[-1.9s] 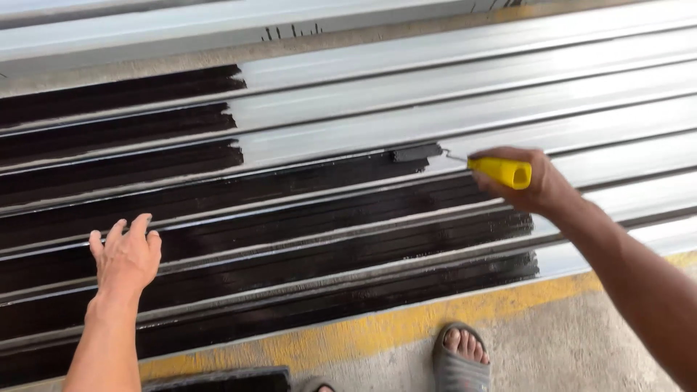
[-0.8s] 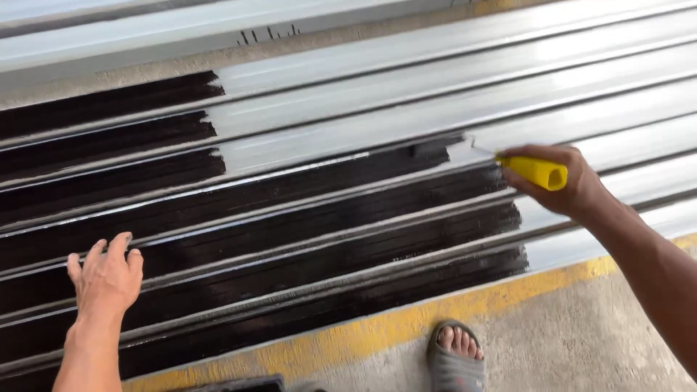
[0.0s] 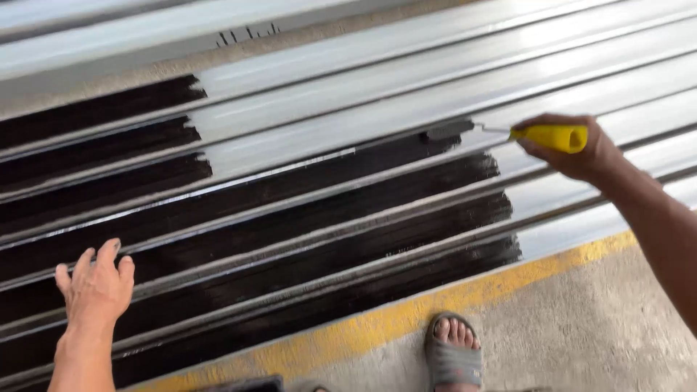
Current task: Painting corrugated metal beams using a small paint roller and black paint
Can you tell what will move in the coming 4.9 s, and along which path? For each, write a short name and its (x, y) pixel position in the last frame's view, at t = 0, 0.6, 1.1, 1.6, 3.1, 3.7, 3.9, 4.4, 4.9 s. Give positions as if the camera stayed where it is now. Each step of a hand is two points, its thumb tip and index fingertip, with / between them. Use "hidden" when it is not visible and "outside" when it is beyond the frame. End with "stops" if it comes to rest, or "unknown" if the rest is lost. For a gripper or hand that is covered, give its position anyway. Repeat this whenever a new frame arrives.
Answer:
small paint roller with yellow handle: (512, 133) (530, 145) (524, 156) (520, 146) (484, 187) (476, 178) (482, 173) (441, 200) (424, 189)
right hand: (524, 147)/(521, 133) (546, 158)/(537, 141) (567, 172)/(526, 159) (542, 156)/(534, 149) (497, 211)/(497, 204) (489, 191)/(490, 190) (497, 197)/(496, 189) (450, 217)/(451, 222) (433, 212)/(435, 204)

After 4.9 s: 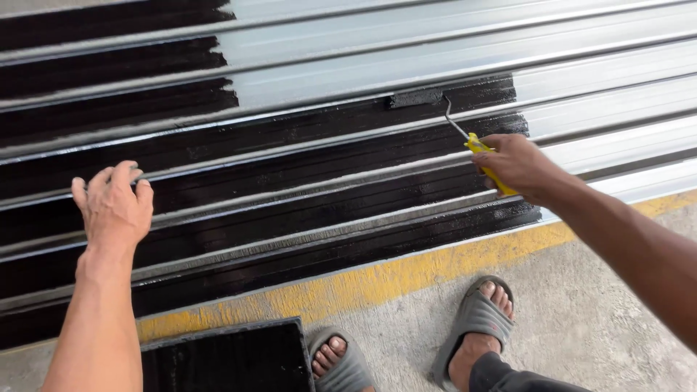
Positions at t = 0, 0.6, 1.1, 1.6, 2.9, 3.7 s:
small paint roller with yellow handle: (466, 136) (447, 146) (420, 105) (376, 159) (332, 161) (278, 186)
right hand: (475, 158)/(473, 153) (455, 168)/(453, 158) (432, 146)/(426, 132) (382, 180)/(387, 164) (335, 184)/(340, 162) (271, 207)/(283, 181)

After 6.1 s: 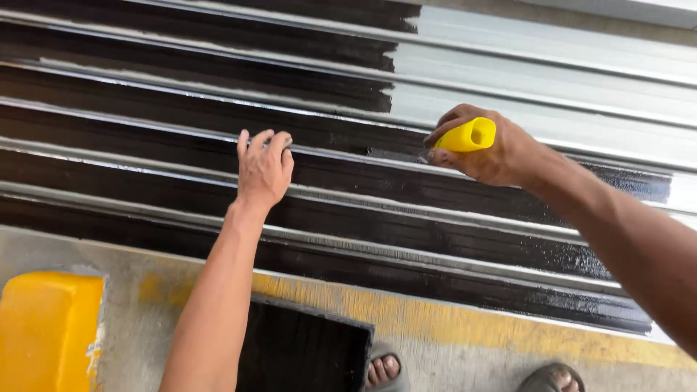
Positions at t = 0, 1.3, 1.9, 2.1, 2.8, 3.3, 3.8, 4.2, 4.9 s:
small paint roller with yellow handle: (438, 146) (505, 153) (527, 171) (531, 173) (584, 187) (648, 189) outside outside outside
right hand: (433, 161)/(430, 146) (505, 171)/(490, 157) (535, 188)/(518, 168) (544, 189)/(525, 166) (593, 211)/(574, 184) (659, 208)/(636, 185) outside outside outside

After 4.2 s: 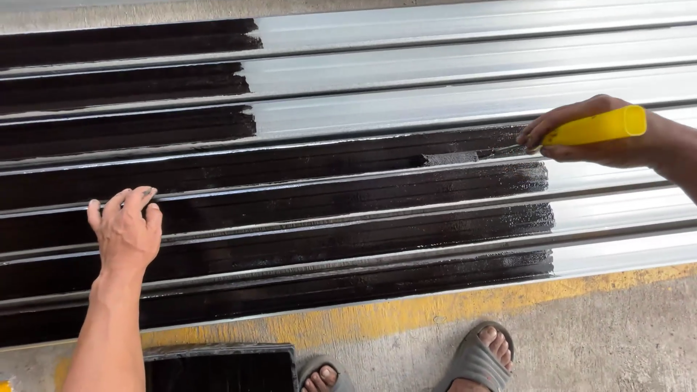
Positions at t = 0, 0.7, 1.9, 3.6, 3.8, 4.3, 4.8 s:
small paint roller with yellow handle: (536, 146) (583, 135) (614, 137) (262, 384) (283, 329) (271, 365) outside
left hand: (147, 208)/(150, 195) (146, 207)/(146, 193) (137, 204)/(136, 190) outside outside outside outside
right hand: (545, 156)/(527, 145) (587, 145)/(573, 134) (619, 148)/(603, 137) outside/(273, 376) (328, 337)/(306, 312) (309, 377)/(283, 359) outside/(260, 391)

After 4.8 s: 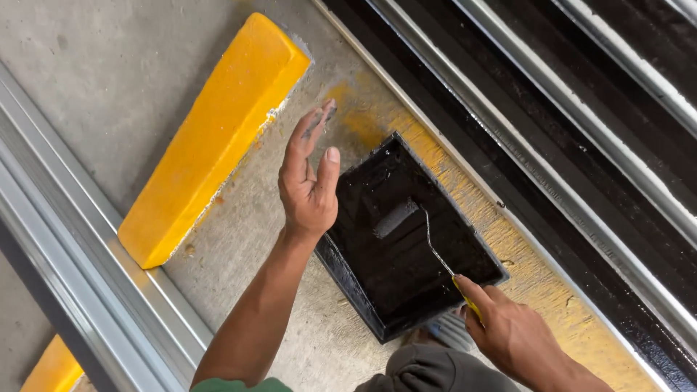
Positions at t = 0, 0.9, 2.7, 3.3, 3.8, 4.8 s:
small paint roller with yellow handle: (446, 268) (424, 234) outside outside outside outside
left hand: (329, 151)/(317, 114) (325, 302)/(331, 300) unknown
right hand: (464, 312)/(460, 277) (440, 280)/(435, 245) outside outside outside outside

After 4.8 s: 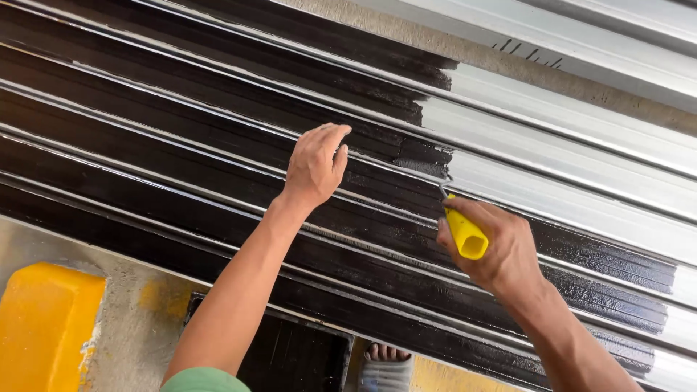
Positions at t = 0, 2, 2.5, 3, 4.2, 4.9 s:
small paint roller with yellow handle: (449, 203) (592, 226) (624, 222) (634, 236) outside outside
right hand: (441, 226)/(445, 208) (590, 238)/(589, 220) (627, 237)/(623, 224) (630, 262)/(628, 242) outside outside

